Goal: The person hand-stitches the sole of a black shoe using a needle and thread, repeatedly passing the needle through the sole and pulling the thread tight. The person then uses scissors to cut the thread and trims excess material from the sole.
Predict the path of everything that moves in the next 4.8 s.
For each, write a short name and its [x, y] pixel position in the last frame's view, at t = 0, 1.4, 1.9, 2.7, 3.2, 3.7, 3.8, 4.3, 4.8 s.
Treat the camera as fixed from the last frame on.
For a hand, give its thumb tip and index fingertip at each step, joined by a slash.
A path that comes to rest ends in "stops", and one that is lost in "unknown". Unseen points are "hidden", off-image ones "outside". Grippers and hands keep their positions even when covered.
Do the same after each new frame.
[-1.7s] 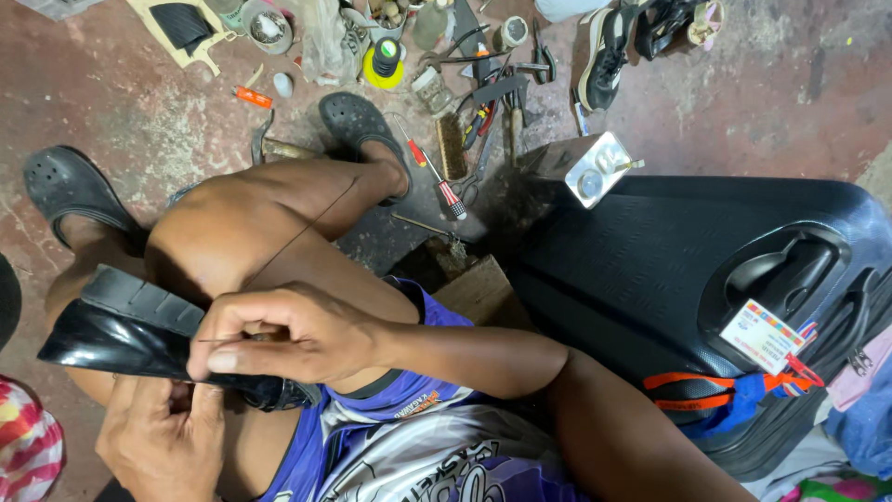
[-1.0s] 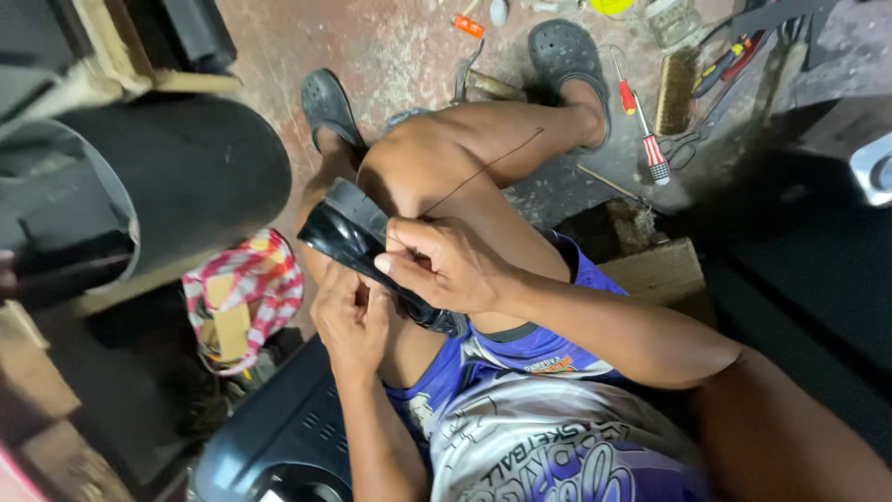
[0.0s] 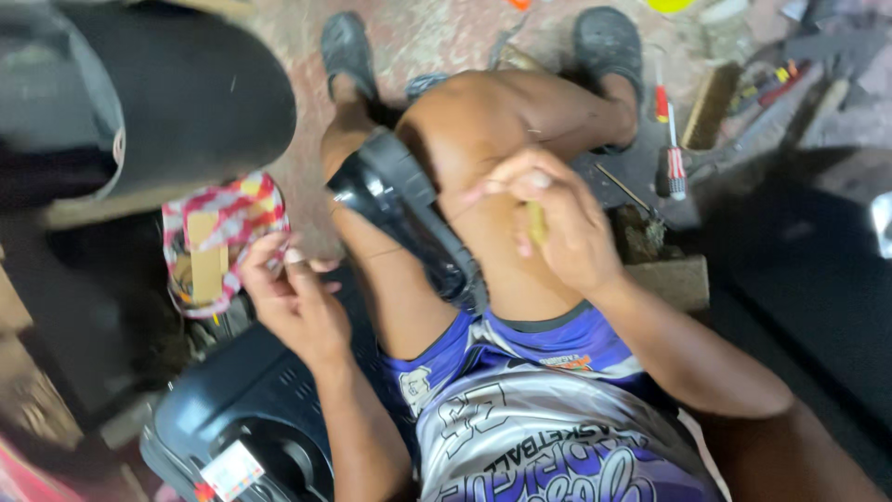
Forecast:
glossy black shoe: [408, 216] [387, 219] [388, 218] [384, 215] [407, 210] [407, 210] [407, 210] [394, 217] [393, 214]
brass-handled stitching awl: [535, 216] [452, 258] [435, 232] [418, 233] [482, 199] [482, 195] [482, 206] [453, 223] [422, 227]
black thread: [467, 206] [463, 202] [463, 180] [453, 171] [317, 238] [334, 277] [358, 271] [330, 247] [334, 245]
left hand: [303, 249]/[298, 240] [407, 248]/[407, 237] [404, 249]/[403, 234] [398, 250]/[399, 239] [377, 264]/[375, 259] [283, 293]/[306, 302] [325, 265]/[336, 275] [388, 243]/[382, 220] [395, 239]/[394, 236]
right hand: [522, 187]/[496, 199] [446, 252]/[417, 229] [445, 243]/[425, 227] [426, 237]/[436, 226] [459, 213]/[462, 201] [461, 208]/[465, 196] [453, 211]/[458, 199] [431, 232]/[434, 222] [441, 238]/[441, 219]

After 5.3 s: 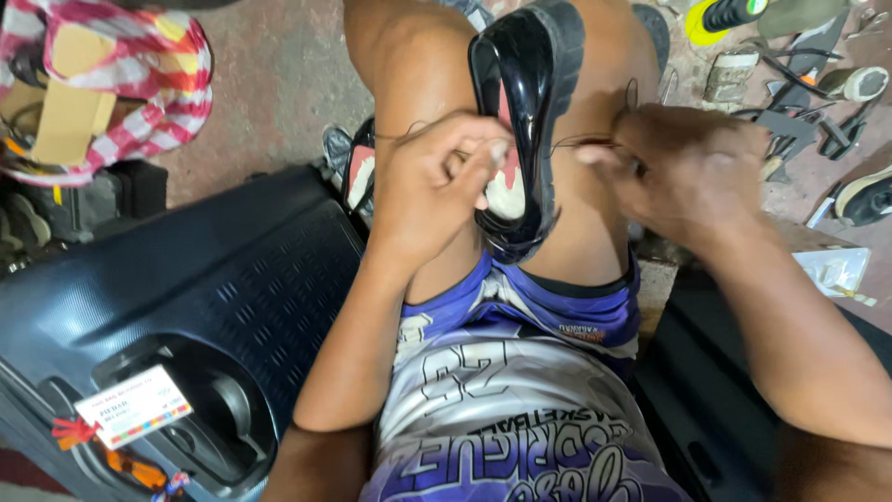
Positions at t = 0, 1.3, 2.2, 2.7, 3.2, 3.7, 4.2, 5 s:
glossy black shoe: [524, 125] [531, 126] [511, 119] [511, 119] [497, 124] [498, 126] [502, 120] [507, 105]
brass-handled stitching awl: [613, 153] [562, 171] [566, 179] [568, 183] [559, 183] [562, 176] [582, 182] [561, 177]
black thread: [571, 141] [515, 156] [444, 149] [430, 137] [396, 141] [443, 155] [406, 110] [621, 90]
left hand: [499, 150]/[505, 143] [497, 169]/[510, 111] [594, 218]/[600, 130] [509, 199]/[528, 125] [475, 178]/[439, 205] [403, 145]/[404, 124] [493, 168]/[471, 172] [494, 163]/[480, 155]
right hand: [588, 160]/[649, 160] [568, 180]/[573, 155] [599, 162]/[597, 130] [593, 176]/[586, 141] [499, 205]/[539, 131] [500, 197]/[544, 116] [516, 226]/[570, 101] [558, 157]/[559, 170]

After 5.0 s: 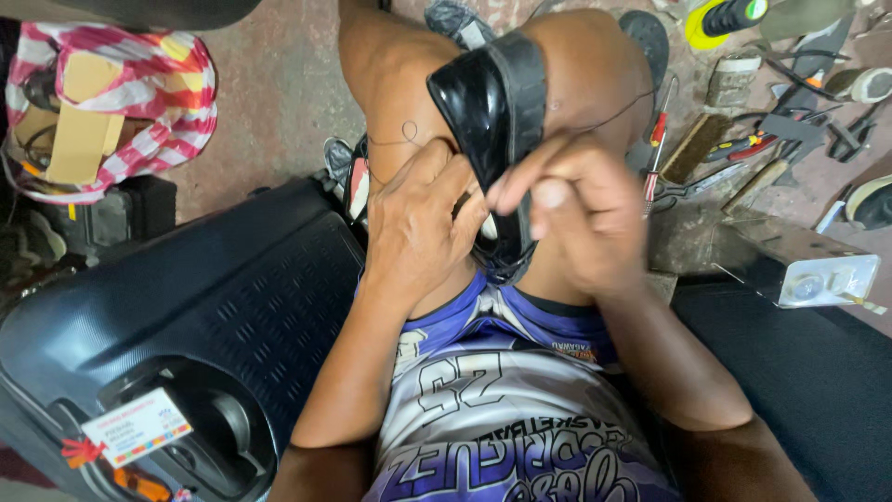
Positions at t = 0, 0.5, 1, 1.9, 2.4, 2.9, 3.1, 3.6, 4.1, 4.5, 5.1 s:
glossy black shoe: [495, 142] [491, 146] [493, 147] [485, 149] [480, 148] [486, 149] [486, 158] [495, 160] [492, 165] [499, 168] [499, 168]
brass-handled stitching awl: [552, 200] [540, 197] [676, 173] [570, 227] [525, 191] [513, 178] [515, 182] [532, 185] [519, 193] [571, 190] [587, 184]
black thread: [606, 119] [599, 124] [586, 134] [587, 141] [565, 141] [566, 142] [573, 145] [403, 151] [398, 161] [407, 182] [473, 191]
left hand: [486, 187]/[472, 180] [486, 192]/[460, 201] [502, 200]/[494, 167] [493, 207]/[490, 174] [492, 208]/[483, 163] [492, 209]/[485, 166] [493, 207]/[489, 172] [487, 207]/[478, 167] [489, 212]/[487, 166] [336, 143]/[321, 118] [444, 207]/[436, 198]
right hand: [547, 185]/[549, 197] [501, 171]/[517, 187] [687, 129]/[660, 124] [557, 219]/[529, 183] [550, 218]/[527, 181] [544, 211]/[535, 193] [544, 201]/[529, 187] [555, 193]/[539, 178] [532, 195]/[540, 188] [543, 197]/[538, 179] [561, 191]/[557, 173]

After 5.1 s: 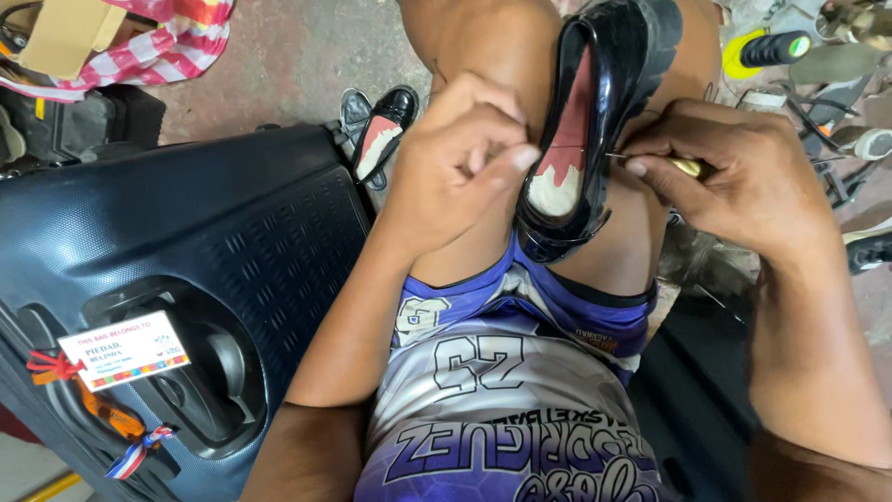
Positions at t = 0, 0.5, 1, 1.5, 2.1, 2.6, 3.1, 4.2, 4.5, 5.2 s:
glossy black shoe: [592, 125] [577, 126] [567, 120] [563, 124] [569, 126] [578, 120] [590, 102] [583, 116] [595, 102] [597, 106]
brass-handled stitching awl: [669, 163] [638, 165] [604, 157] [587, 159] [620, 163] hidden hidden [727, 205] [649, 216] hidden
black thread: [557, 146] [500, 121] [499, 115] [496, 117] [622, 133] [633, 152] [669, 124] [640, 169] [625, 211] [674, 226]
left hand: [522, 159]/[510, 150] [540, 165]/[554, 146] [544, 163]/[549, 133] [543, 162]/[534, 147] [560, 157]/[548, 152] [533, 138]/[541, 118] [587, 177]/[592, 164] [552, 181]/[572, 101] [608, 218]/[648, 113] [630, 225]/[661, 119]
right hand: [638, 167]/[638, 147] [615, 172]/[622, 156] [604, 168]/[615, 153] [601, 180]/[614, 156] [596, 179]/[667, 173] [661, 173]/[713, 193] [605, 213]/[636, 175] [675, 206]/[678, 210] [602, 201]/[619, 185] [670, 206]/[694, 183]

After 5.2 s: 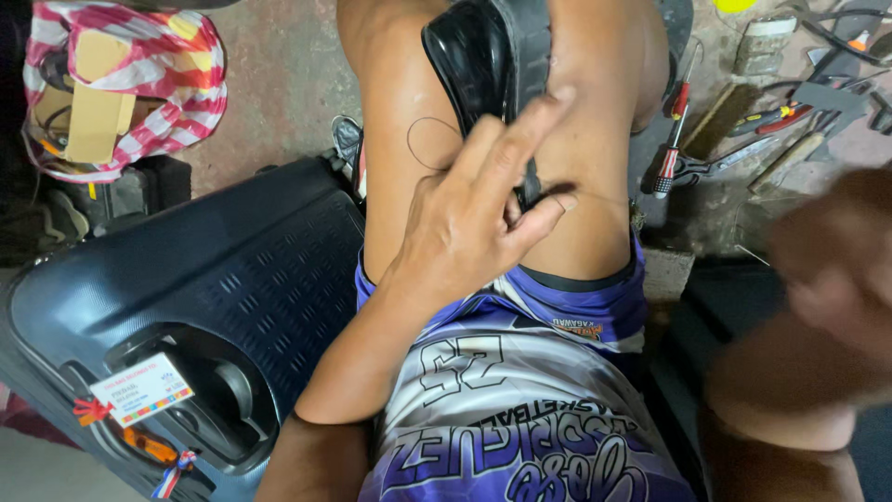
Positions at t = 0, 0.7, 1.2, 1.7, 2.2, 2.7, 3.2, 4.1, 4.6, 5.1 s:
glossy black shoe: [496, 98] [500, 98] [509, 96] [506, 110] [534, 120] [511, 123] [503, 123] [498, 101] [499, 104] [512, 101]
brass-handled stitching awl: hidden hidden [658, 176] [578, 181] [618, 167] [591, 164] [582, 171] [584, 162] [676, 132] [638, 153]
black thread: [613, 199] [613, 102] [597, 126] [557, 146] [510, 143] [447, 161] [411, 160] [416, 72] [580, 132] [418, 65]
left hand: [569, 206]/[553, 99] [570, 226]/[539, 93] [544, 207]/[523, 109] [479, 167]/[449, 186] [485, 182]/[481, 144] [429, 162]/[411, 143] [280, 117]/[261, 166] [474, 144]/[441, 180] [505, 152]/[485, 142] [514, 157]/[459, 166]
right hand: [617, 178]/[634, 151] [778, 66]/[788, 63] [592, 186]/[588, 159] [511, 204]/[556, 131] [540, 179]/[593, 112] [521, 180]/[565, 120] [514, 175]/[557, 113] [521, 193]/[561, 123] [628, 132]/[633, 140] [597, 107]/[601, 143]

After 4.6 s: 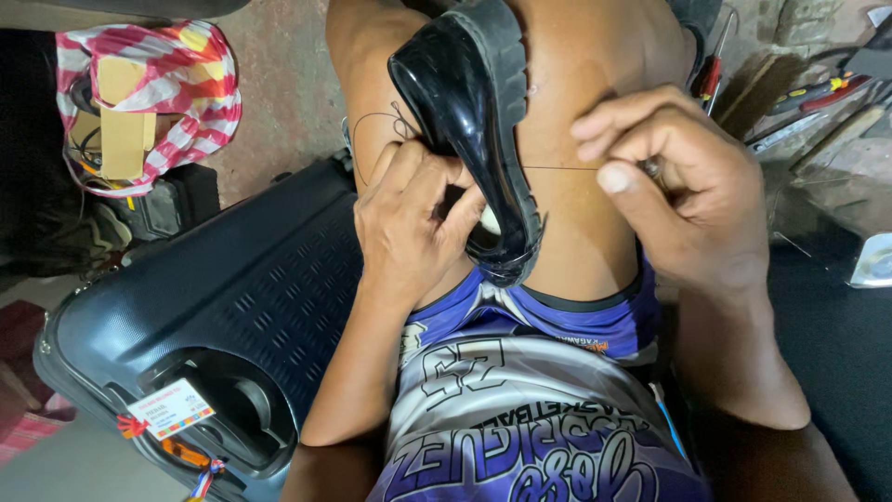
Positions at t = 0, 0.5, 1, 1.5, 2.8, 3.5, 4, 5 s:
glossy black shoe: [474, 139] [487, 135] [480, 133] [485, 182] [701, 232] [603, 138] [641, 189] [462, 69]
brass-handled stitching awl: [649, 170] [613, 190] [582, 208] outside hidden hidden hidden outside
black thread: [555, 167] [386, 112] [397, 133] [690, 191] [705, 236] hidden hidden outside
left hand: [484, 186]/[461, 179] [494, 190]/[437, 204] [506, 209]/[464, 184] [474, 224]/[464, 228] [438, 185]/[421, 137] [570, 227]/[554, 200] [525, 185]/[524, 143] [452, 128]/[471, 105]
right hand: [599, 172]/[607, 178] [566, 147]/[575, 180] [590, 137]/[581, 163] outside [735, 84]/[614, 65] [683, 53]/[669, 5] [775, 34]/[641, 2] outside

